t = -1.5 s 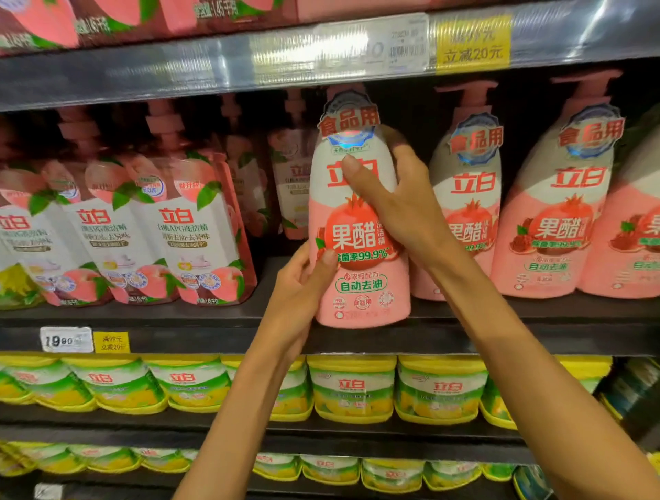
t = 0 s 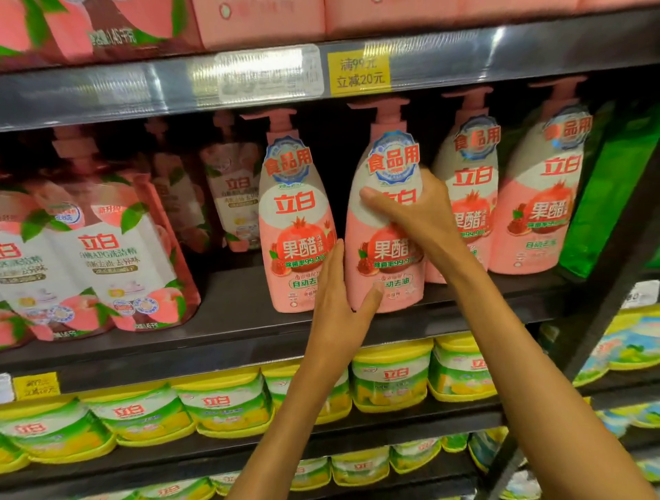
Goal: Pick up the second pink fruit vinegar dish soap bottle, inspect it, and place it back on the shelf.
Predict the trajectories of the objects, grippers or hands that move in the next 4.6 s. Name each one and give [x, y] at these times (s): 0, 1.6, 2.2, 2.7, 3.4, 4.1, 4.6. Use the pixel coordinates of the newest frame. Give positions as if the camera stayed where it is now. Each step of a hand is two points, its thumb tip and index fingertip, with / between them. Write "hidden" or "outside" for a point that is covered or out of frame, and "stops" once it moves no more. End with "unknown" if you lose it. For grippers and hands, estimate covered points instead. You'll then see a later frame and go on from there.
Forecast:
pink fruit vinegar dish soap bottle: [387, 225] [457, 332] [541, 295] [491, 265] [487, 285] [499, 297] [463, 306]
left hand: [379, 282]/[342, 236] [401, 332]/[421, 332] [504, 330]/[503, 312] [428, 292]/[474, 281] [489, 368]/[436, 298] [515, 365]/[462, 322] [443, 299]/[471, 289]
right hand: [361, 194]/[379, 178] [466, 205]/[442, 211] [509, 212]/[488, 214] [494, 185]/[453, 179] [473, 298]/[485, 216] [476, 246]/[461, 219] [424, 233]/[406, 247]

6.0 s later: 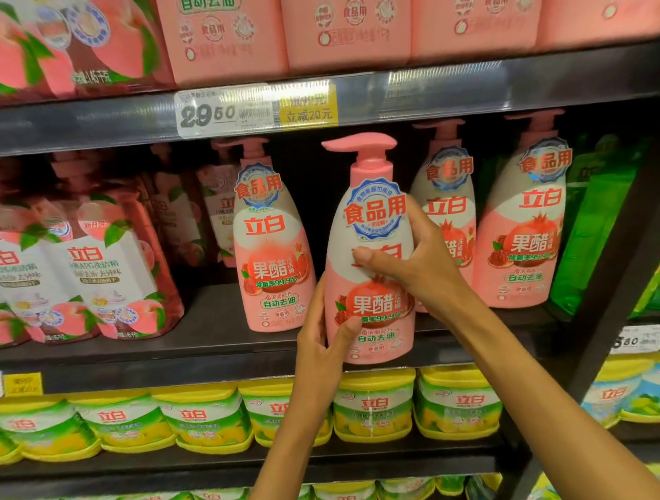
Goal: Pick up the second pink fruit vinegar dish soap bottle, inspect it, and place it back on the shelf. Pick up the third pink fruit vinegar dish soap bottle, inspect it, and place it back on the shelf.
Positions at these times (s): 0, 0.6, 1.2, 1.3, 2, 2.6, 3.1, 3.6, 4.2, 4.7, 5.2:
pink fruit vinegar dish soap bottle: [371, 270] [359, 246] [358, 241] stops
pink fruit vinegar dish soap bottle: [449, 222] [449, 222] [449, 222] [449, 222] [473, 238] [513, 297] [551, 373] [640, 386] outside [631, 344] [599, 362]
left hand: [366, 310]/[336, 271] [359, 286]/[322, 260] [361, 304]/[322, 259] [366, 304]/[341, 262] [439, 289]/[407, 239] [486, 350]/[445, 304] [475, 384]/[472, 364] [519, 429]/[469, 388] [545, 393]/[547, 366] [488, 360]/[530, 353] [469, 343]/[517, 338]
right hand: [352, 251]/[368, 198] [348, 222]/[367, 201] [379, 229]/[404, 189] [444, 201]/[478, 168] [422, 207]/[453, 196] [474, 216]/[454, 213] [500, 263]/[482, 240] [613, 261]/[567, 252] [570, 265]/[516, 256] [576, 247]/[518, 238] [556, 258]/[517, 247]

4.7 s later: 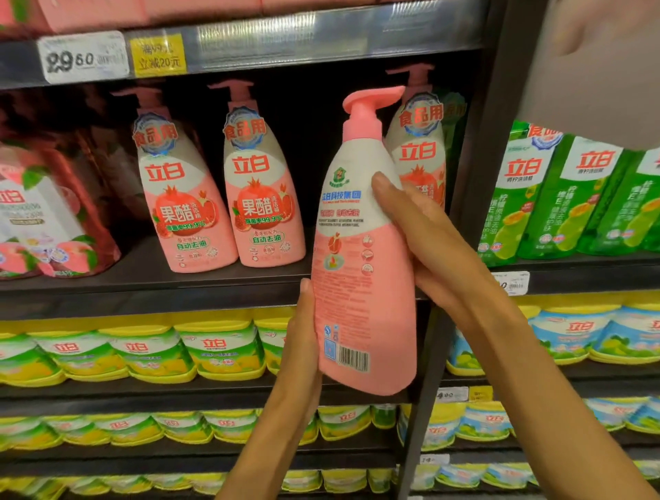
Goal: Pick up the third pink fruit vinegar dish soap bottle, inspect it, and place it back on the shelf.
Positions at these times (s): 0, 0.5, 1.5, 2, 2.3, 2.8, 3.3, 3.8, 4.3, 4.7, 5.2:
pink fruit vinegar dish soap bottle: [363, 253] [356, 271] [355, 302] [343, 277] [341, 281] [330, 267] [320, 241] [333, 244] [341, 251] [331, 248] [335, 202]
left hand: [315, 282]/[356, 279] [313, 272]/[355, 269] [312, 281]/[351, 275] [365, 341]/[345, 289] [359, 353]/[335, 274] [340, 339]/[326, 277] [289, 274]/[325, 270] [312, 301]/[346, 272] [298, 271]/[341, 271] [321, 282]/[337, 269] [345, 245]/[328, 224]
right hand: [368, 184]/[352, 181] [368, 195]/[353, 189] [351, 212]/[346, 226] [333, 233]/[332, 215] [341, 298]/[338, 219] [334, 237]/[322, 208] [331, 184]/[332, 163] [335, 185]/[354, 168] [346, 180]/[356, 165] [336, 182]/[334, 174] [323, 167]/[351, 135]

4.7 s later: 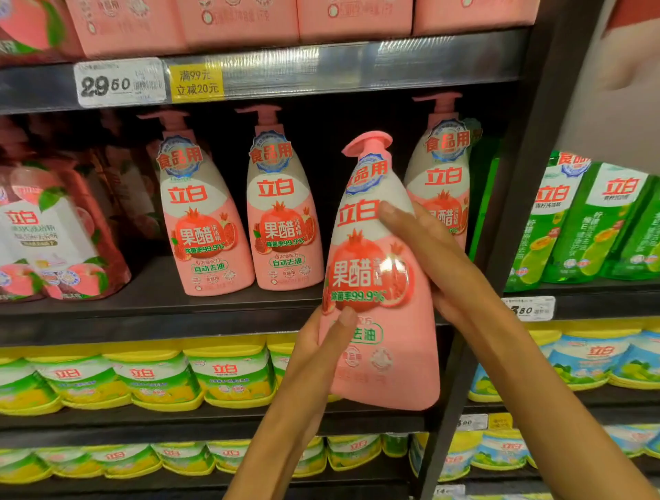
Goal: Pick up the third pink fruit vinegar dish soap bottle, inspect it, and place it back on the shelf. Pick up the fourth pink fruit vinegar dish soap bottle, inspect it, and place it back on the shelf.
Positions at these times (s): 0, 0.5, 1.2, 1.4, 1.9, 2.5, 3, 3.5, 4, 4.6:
pink fruit vinegar dish soap bottle: [376, 278] [370, 223] [359, 199] [357, 202] [357, 206] stops
pink fruit vinegar dish soap bottle: [440, 194] [440, 194] [440, 194] [440, 194] [440, 194] [440, 194] [429, 207] [421, 233] [424, 255] [404, 287]
left hand: [362, 313]/[369, 296] [375, 270]/[356, 247] [374, 268]/[341, 233] [375, 271]/[335, 235] [365, 273]/[326, 236] [362, 279]/[340, 233] [405, 292]/[388, 246] [430, 317]/[385, 258] [416, 348]/[405, 303] [363, 312]/[396, 295]
right hand: [377, 208]/[367, 198] [356, 192]/[381, 159] [353, 197]/[376, 164] [352, 200]/[372, 170] [349, 196]/[376, 169] [364, 191]/[391, 163] [405, 171]/[461, 159] [378, 199]/[437, 158] [432, 170]/[405, 170] [407, 194]/[363, 199]

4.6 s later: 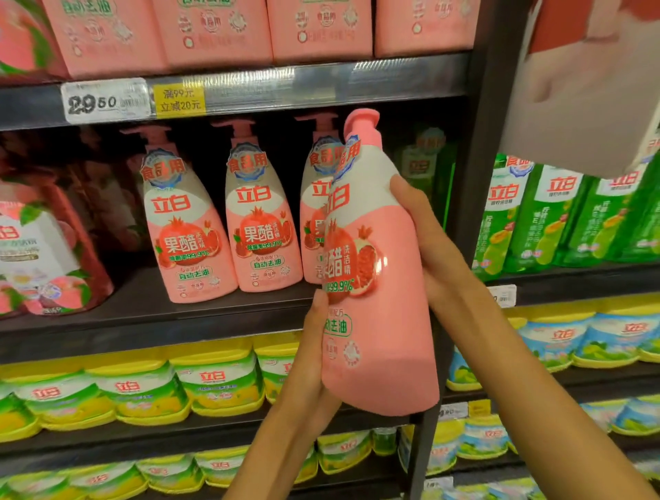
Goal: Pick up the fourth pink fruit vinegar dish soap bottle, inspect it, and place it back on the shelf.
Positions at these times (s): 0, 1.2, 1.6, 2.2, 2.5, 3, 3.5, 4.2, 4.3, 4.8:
pink fruit vinegar dish soap bottle: [373, 270] [399, 272] [397, 264] [362, 278] [368, 266] [405, 268] [426, 280] [390, 228] [391, 226] [394, 220]
left hand: [338, 294]/[369, 281] [412, 344]/[380, 292] [377, 326]/[358, 275] [335, 292]/[360, 290] [344, 289]/[358, 279] [359, 270]/[396, 276] [407, 299]/[432, 305] [400, 263]/[372, 236] [405, 262]/[368, 232] [403, 264]/[359, 230]
right hand: [370, 187]/[335, 197] [372, 235]/[397, 187] [400, 268]/[388, 195] [364, 223]/[362, 208] [371, 218]/[350, 222] [414, 206]/[386, 214] [434, 214]/[403, 222] [376, 193]/[391, 165] [375, 190]/[389, 164] [377, 187]/[404, 168]

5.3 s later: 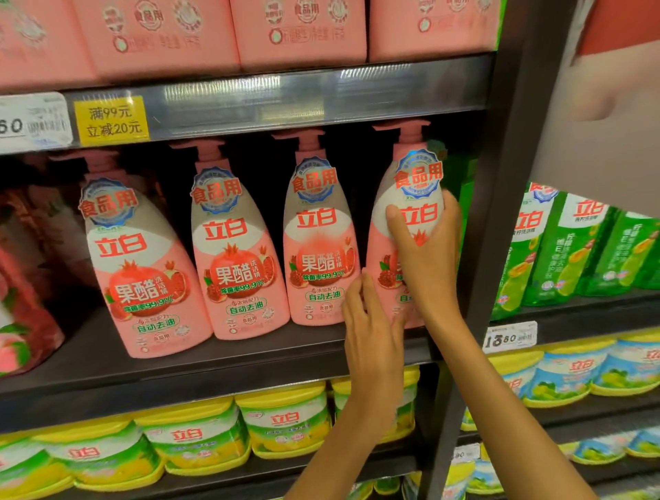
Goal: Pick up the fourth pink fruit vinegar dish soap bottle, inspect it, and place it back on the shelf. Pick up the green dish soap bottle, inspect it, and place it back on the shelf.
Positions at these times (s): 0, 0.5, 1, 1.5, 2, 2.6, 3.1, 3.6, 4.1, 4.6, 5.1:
pink fruit vinegar dish soap bottle: [407, 242] [394, 233] [386, 244] stops
green lime dish soap pump bottle: [519, 249] [519, 249] [519, 249] [519, 249] [528, 246] outside outside outside outside outside outside
left hand: [399, 308]/[365, 264] [395, 324]/[378, 280] [484, 348]/[485, 302] [536, 279]/[470, 248] [550, 297]/[488, 278] outside/[618, 308] unknown
right hand: [391, 210]/[433, 186] [381, 215]/[421, 198] [555, 254]/[564, 225] [540, 187]/[554, 144] [546, 226]/[518, 170] outside unknown

